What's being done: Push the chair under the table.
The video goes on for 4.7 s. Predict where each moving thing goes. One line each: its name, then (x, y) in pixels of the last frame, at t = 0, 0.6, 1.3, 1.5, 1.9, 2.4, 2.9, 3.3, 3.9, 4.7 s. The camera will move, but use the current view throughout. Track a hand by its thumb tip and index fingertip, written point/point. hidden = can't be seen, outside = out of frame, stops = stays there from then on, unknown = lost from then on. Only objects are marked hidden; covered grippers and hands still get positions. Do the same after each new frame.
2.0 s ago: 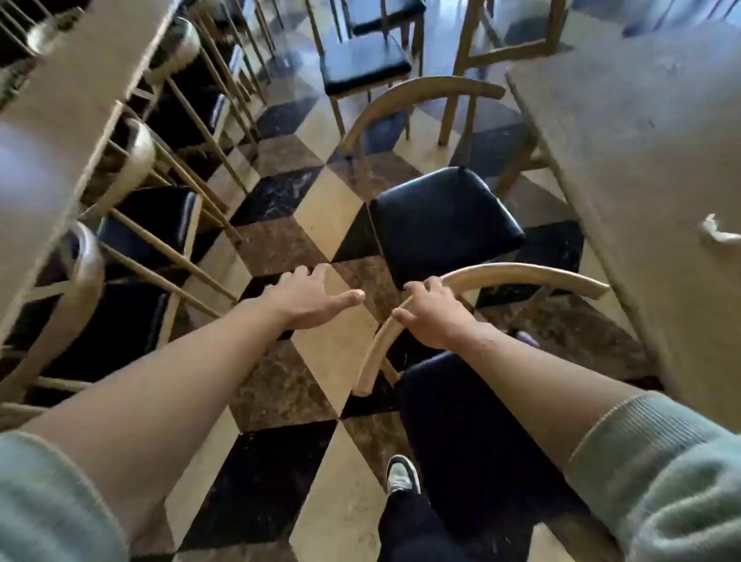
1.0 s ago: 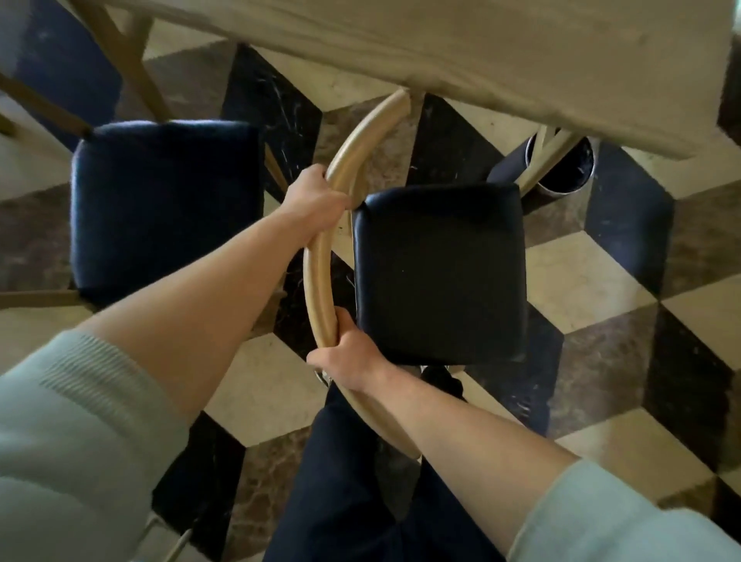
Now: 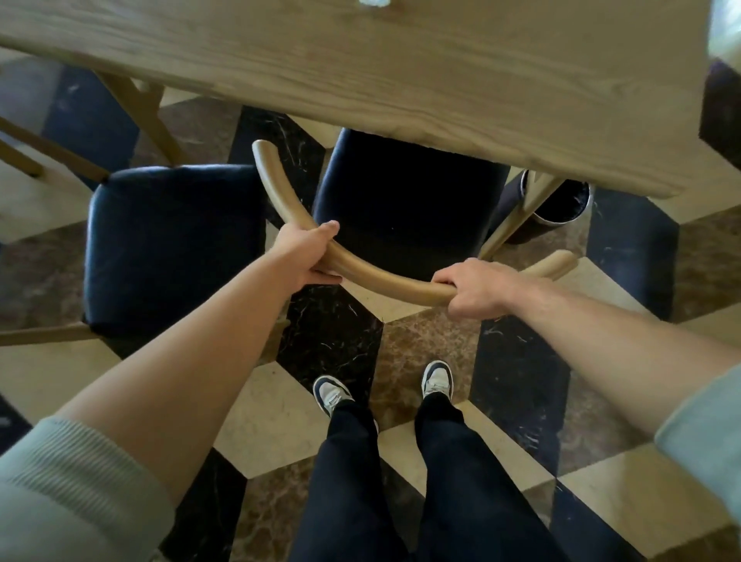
wooden chair with black seat: (399, 218) (436, 212) (427, 186) stops
wooden chair with black seat: (168, 243) (168, 243) (168, 243) (168, 243) (168, 243) (160, 271) (145, 237) (126, 231) (142, 164) (156, 136)
left hand: (337, 229)/(321, 235) (396, 220)/(382, 240) (328, 255)/(314, 269) (197, 256)/(192, 271) outside outside outside outside (4, 184)/outside (60, 135)/(75, 171)
right hand: (450, 316)/(435, 301) (523, 287)/(508, 281) (411, 226)/(402, 225) (287, 210)/(284, 215) (84, 184)/(86, 187) outside outside outside (46, 261)/(65, 243) (177, 216)/(168, 200)

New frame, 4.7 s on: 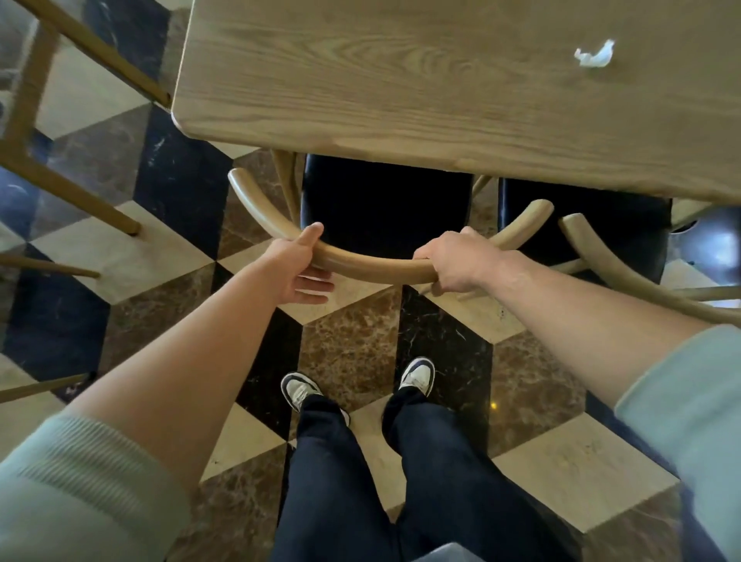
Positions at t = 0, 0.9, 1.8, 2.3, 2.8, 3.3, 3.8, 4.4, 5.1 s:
wooden chair with black seat: (388, 214) (90, 301) hidden hidden hidden hidden hidden hidden hidden
left hand: (323, 229)/(318, 256) outside outside outside outside outside outside outside outside
right hand: (428, 291)/(419, 277) outside outside outside outside outside outside outside outside

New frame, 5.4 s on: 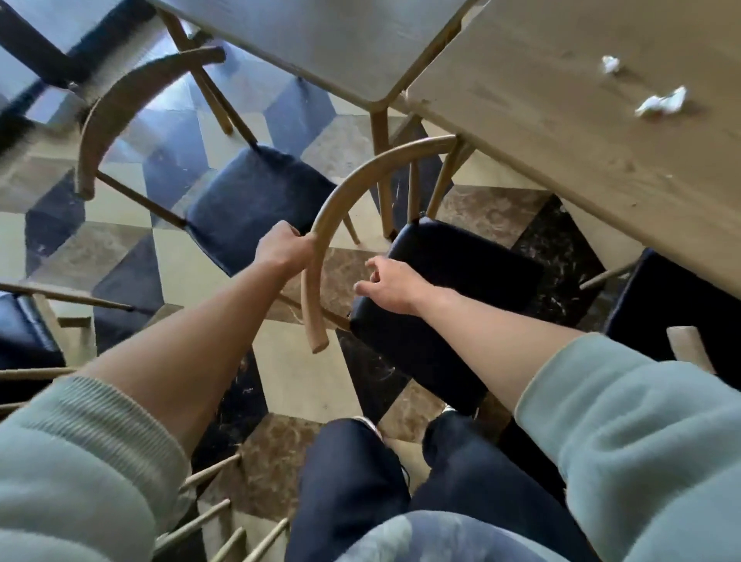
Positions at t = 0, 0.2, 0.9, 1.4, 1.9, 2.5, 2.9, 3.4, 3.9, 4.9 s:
wooden chair with black seat: (434, 290) (441, 290) (444, 290) (490, 247) (510, 241) (501, 227) stops
wooden chair with black seat: (245, 206) (245, 206) (245, 206) (245, 206) (245, 206) (245, 206) (245, 206) (249, 204) (234, 192) (251, 105)
left hand: (320, 236)/(309, 253) (345, 192)/(334, 196) (376, 183)/(373, 181) (432, 223)/(414, 228) (466, 206)/(445, 220) (308, 151)/(302, 174) (169, 110)/(173, 123) (134, 60)/(130, 53) (177, 69)/(177, 72) (183, 76)/(187, 91)
right hand: (352, 285)/(367, 264) (301, 261)/(326, 251) (312, 272)/(339, 253) (483, 317)/(466, 297) (537, 293)/(526, 286) (375, 180)/(384, 159) (244, 139)/(246, 131) (137, 120)/(159, 128) (77, 146)/(109, 150) (238, 129)/(238, 128)

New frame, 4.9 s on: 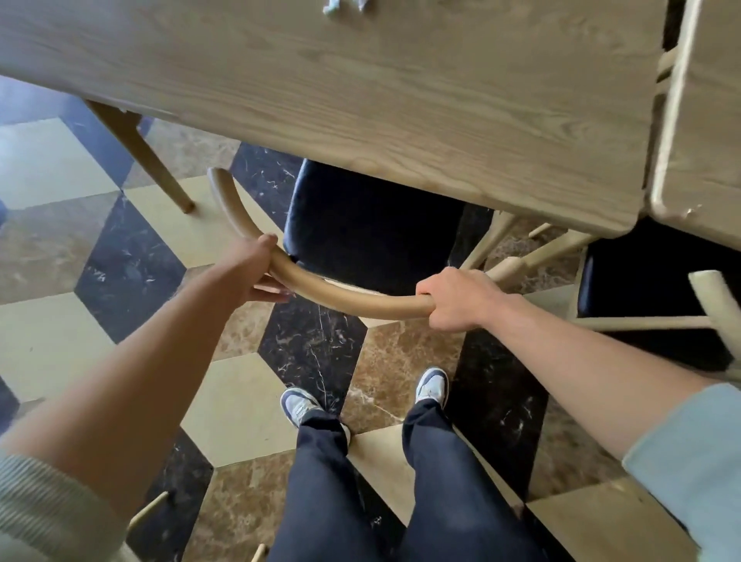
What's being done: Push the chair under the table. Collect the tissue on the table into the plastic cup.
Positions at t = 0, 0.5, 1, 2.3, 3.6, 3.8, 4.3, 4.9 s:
wooden chair with black seat: (373, 241) (409, 249) (407, 222) stops
left hand: (274, 241)/(281, 257) (351, 260)/(336, 291) (222, 234)/(211, 268) outside outside outside outside outside
right hand: (438, 318)/(427, 311) (505, 328)/(485, 317) (293, 235)/(295, 243) outside outside outside outside outside

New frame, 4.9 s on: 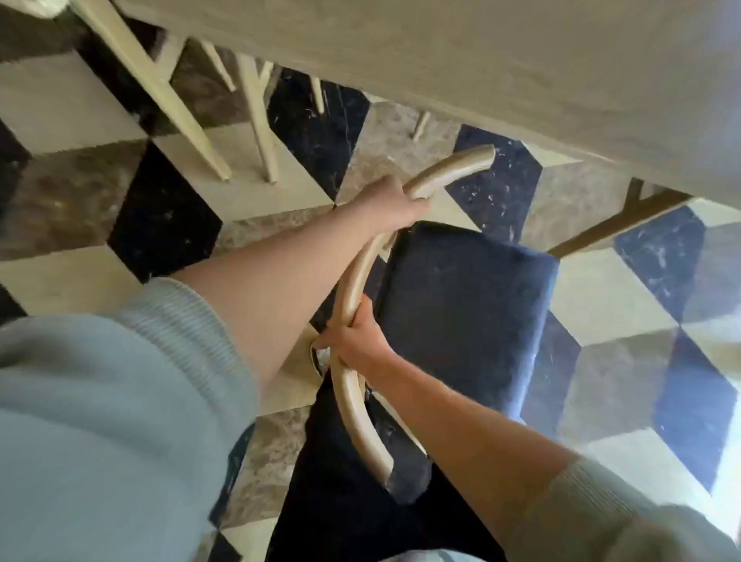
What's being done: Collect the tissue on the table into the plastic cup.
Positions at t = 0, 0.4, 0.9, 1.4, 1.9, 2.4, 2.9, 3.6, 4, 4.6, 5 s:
wooden chair with black seat: (446, 319) (441, 308) (447, 220) (516, 224) (552, 236) (505, 251) stops
left hand: (433, 203)/(406, 200) (411, 207)/(399, 192) (367, 211)/(350, 213) (505, 229)/(486, 270) (578, 226)/(518, 263) (447, 89)/(437, 106) outside outside outside outside outside
right hand: (318, 342)/(343, 305) (322, 351)/(348, 292) (445, 338)/(419, 306) (612, 326)/(591, 300) (687, 313)/(647, 296) (676, 107)/(657, 117) outside outside outside outside outside

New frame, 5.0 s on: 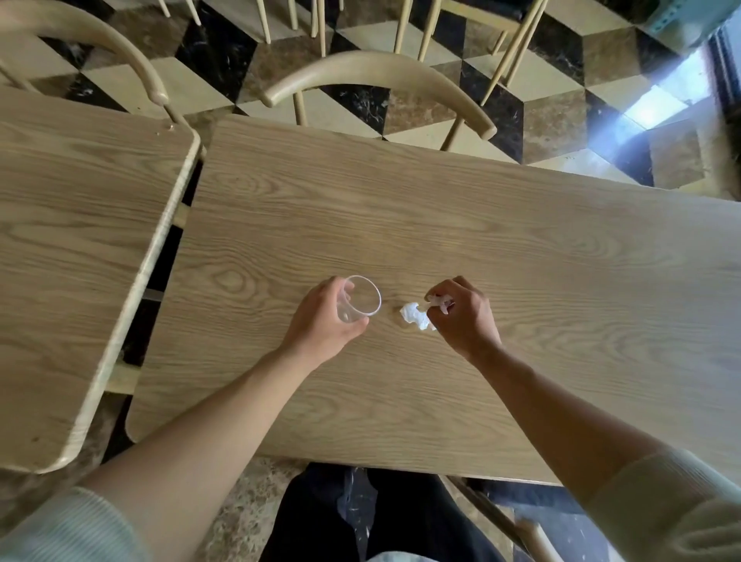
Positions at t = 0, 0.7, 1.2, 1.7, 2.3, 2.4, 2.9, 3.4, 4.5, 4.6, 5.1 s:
clear plastic cup: (359, 299) (342, 310) (366, 309) (378, 303) (227, 394) (204, 423) outside outside outside outside outside
small crumpled white tissue: (443, 302) (342, 311) (365, 311) (380, 303) hidden hidden hidden hidden hidden hidden outside
crumpled white tissue: (442, 306) (341, 313) (365, 314) (381, 306) hidden hidden hidden hidden hidden hidden outside
crumpled white tissue: (466, 308) (466, 308) (466, 308) (458, 306) (216, 407) (187, 440) outside outside hidden hidden outside
twisted white tissue: (416, 315) (338, 317) (364, 314) (379, 300) hidden hidden hidden hidden hidden hidden outside
left hand: (365, 320)/(352, 291) (349, 332)/(338, 304) (382, 329)/(371, 289) (396, 322)/(381, 284) (240, 406)/(200, 376) (210, 434)/(167, 404) outside outside outside outside outside
right hand: (436, 312)/(427, 302) (350, 312)/(337, 313) (390, 302)/(363, 289) (451, 311)/(455, 306) (227, 391)/(212, 417) (198, 423)/(180, 447) outside outside outside outside outside

